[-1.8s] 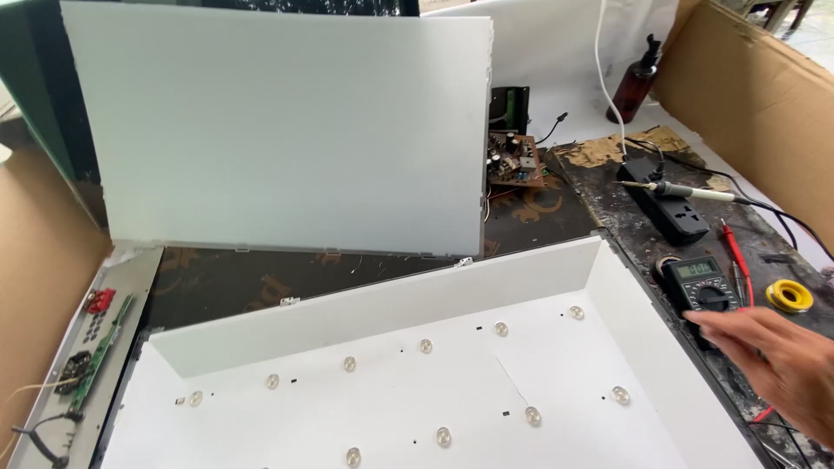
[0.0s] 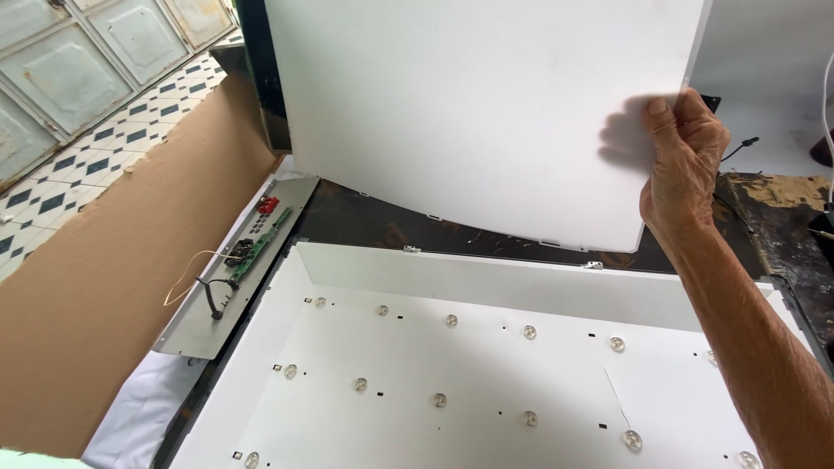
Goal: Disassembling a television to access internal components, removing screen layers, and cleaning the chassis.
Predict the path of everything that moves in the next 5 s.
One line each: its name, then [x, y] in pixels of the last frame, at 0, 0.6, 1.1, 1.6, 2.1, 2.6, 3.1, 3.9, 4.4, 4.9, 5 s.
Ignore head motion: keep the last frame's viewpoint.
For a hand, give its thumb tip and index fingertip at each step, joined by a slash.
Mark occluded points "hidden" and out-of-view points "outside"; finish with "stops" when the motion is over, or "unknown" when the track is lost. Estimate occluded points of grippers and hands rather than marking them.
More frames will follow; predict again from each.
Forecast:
opaque white diffuser sheet: [480, 98] [460, 111] [442, 175] [427, 311] [410, 329] [413, 327] [417, 340] hidden hidden [505, 148] [504, 148]
translucent frosted plastic sheet: [480, 104] [460, 117] [450, 209] [417, 328] [401, 336] [395, 333] [402, 349] [430, 396] [445, 334] [437, 340] [434, 338]
right hand: [652, 97]/[642, 106] [629, 100]/[634, 141] [609, 204]/[613, 203] [641, 316]/[600, 300] [660, 385]/[632, 358] outside/[602, 434] [636, 431]/[585, 415] unknown

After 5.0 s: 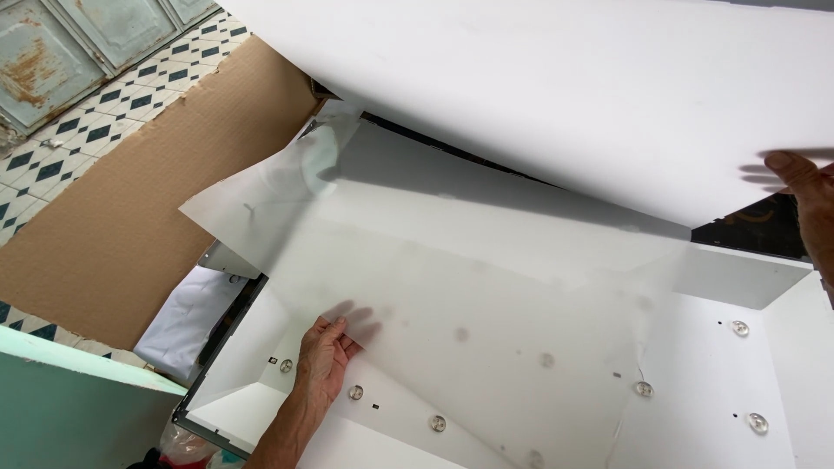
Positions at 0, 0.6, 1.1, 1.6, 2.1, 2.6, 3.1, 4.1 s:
opaque white diffuser sheet: [560, 91] [557, 148] [471, 241] [464, 252] [465, 249] [465, 250] [478, 254] [442, 131]
translucent frosted plastic sheet: [463, 280] [453, 297] [427, 339] [421, 346] [415, 345] [414, 346] [442, 358] [545, 187]
left hand: [344, 320]/[349, 308] [338, 348]/[348, 327] [337, 359]/[343, 339] [337, 361]/[345, 342] [333, 363]/[321, 374] [335, 359]/[332, 357] [349, 361]/[346, 338] [273, 185]/[326, 200]
right hand: [773, 151]/[782, 166] [739, 207]/[765, 224] [727, 336]/[658, 299] [706, 354]/[644, 319] [699, 341]/[655, 309] [702, 330]/[666, 295] [725, 279]/[677, 267] [717, 62]/[735, 55]

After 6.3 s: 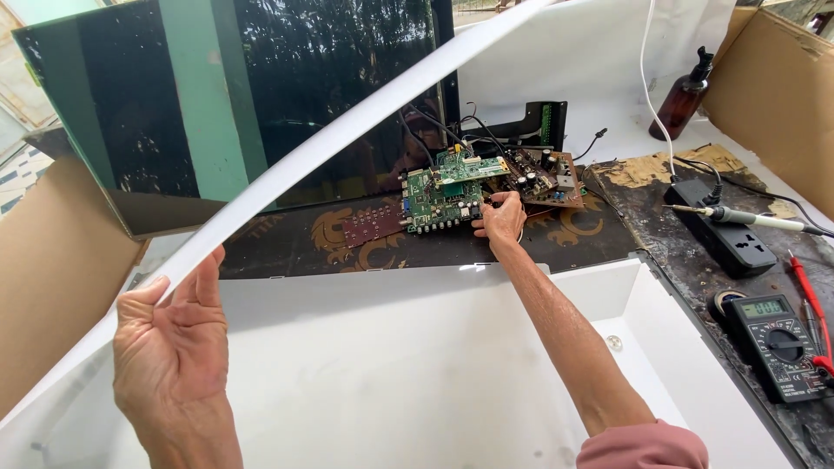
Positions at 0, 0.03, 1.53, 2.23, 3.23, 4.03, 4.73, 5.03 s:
opaque white diffuser sheet: [319, 146] [319, 146] [330, 175] [319, 117] [294, 111] [299, 92] [322, 106] [317, 98]
translucent frosted plastic sheet: [352, 378] [352, 378] [352, 378] [296, 429] [292, 382] [278, 388] [297, 388] [292, 393]
green circuit board assembly: [446, 195] [446, 195] [477, 241] stops
left hand: [166, 279]/[164, 273] [170, 280]/[165, 274] [211, 135]/[210, 149] [426, 370]/[423, 337] [436, 373]/[435, 342] [442, 376]/[432, 342] stops
right hand: [482, 203]/[492, 200] [483, 205]/[491, 200] [519, 124]/[521, 129] [501, 85]/[518, 88] [493, 77]/[520, 91] [503, 80]/[515, 84] [477, 142]/[480, 109] [474, 171]/[477, 156]

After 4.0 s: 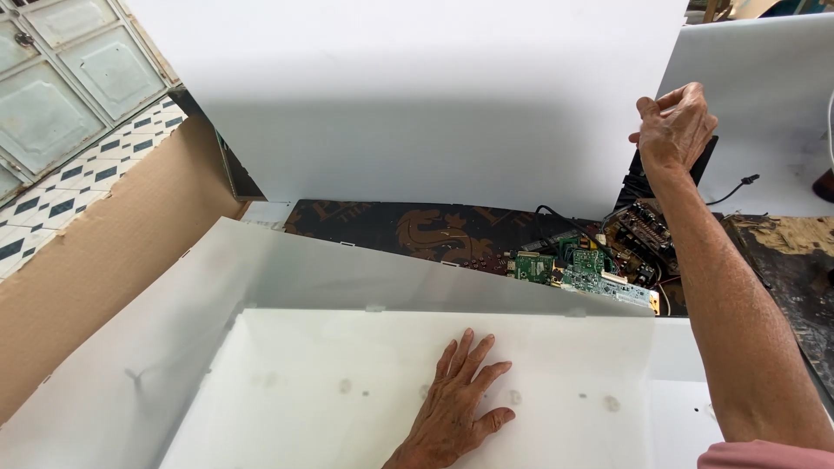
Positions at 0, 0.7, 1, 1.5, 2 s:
opaque white diffuser sheet: [417, 85] [433, 101] [431, 92] stops
translucent frosted plastic sheet: [352, 378] [365, 381] [360, 384] [354, 450] outside
left hand: [514, 410]/[506, 368] [517, 414]/[510, 367] [516, 414]/[510, 370] [514, 404]/[510, 369] outside
right hand: [643, 98]/[658, 104] [590, 161]/[602, 126] [581, 192]/[587, 177] [666, 346]/[656, 317] outside

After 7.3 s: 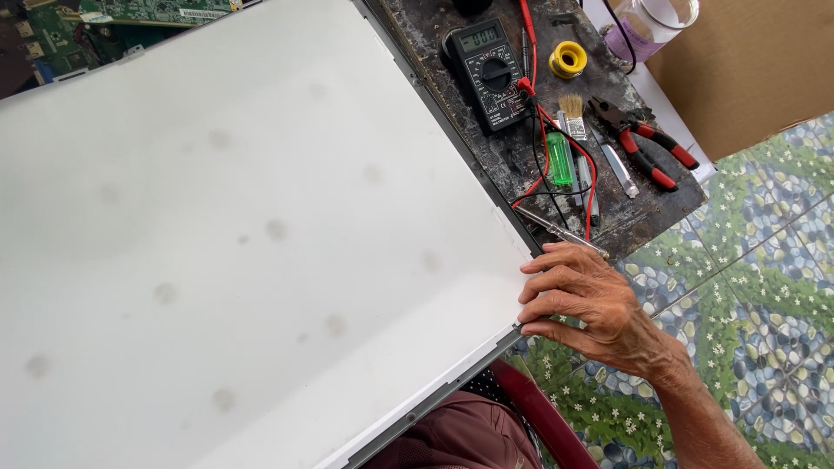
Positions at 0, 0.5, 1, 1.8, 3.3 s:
translucent frosted plastic sheet: [215, 254] [211, 251] [81, 336] [130, 336] [138, 326]
right hand: [518, 325]/[518, 325] [520, 312]/[512, 307] [502, 299]/[477, 247] [326, 205]/[294, 126] [294, 153]/[238, 79]

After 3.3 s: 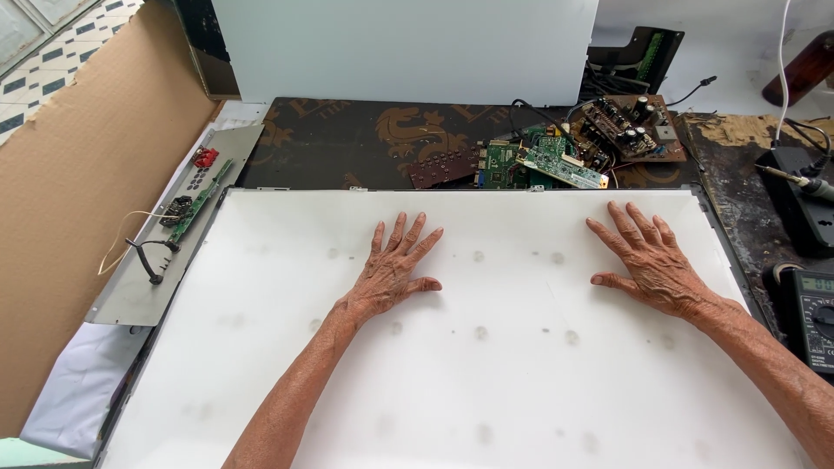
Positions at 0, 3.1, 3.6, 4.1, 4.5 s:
translucent frosted plastic sheet: [437, 332] [441, 312] [447, 305] [447, 303] [440, 310]
left hand: [440, 285]/[437, 230] [148, 333]/[165, 310] unknown

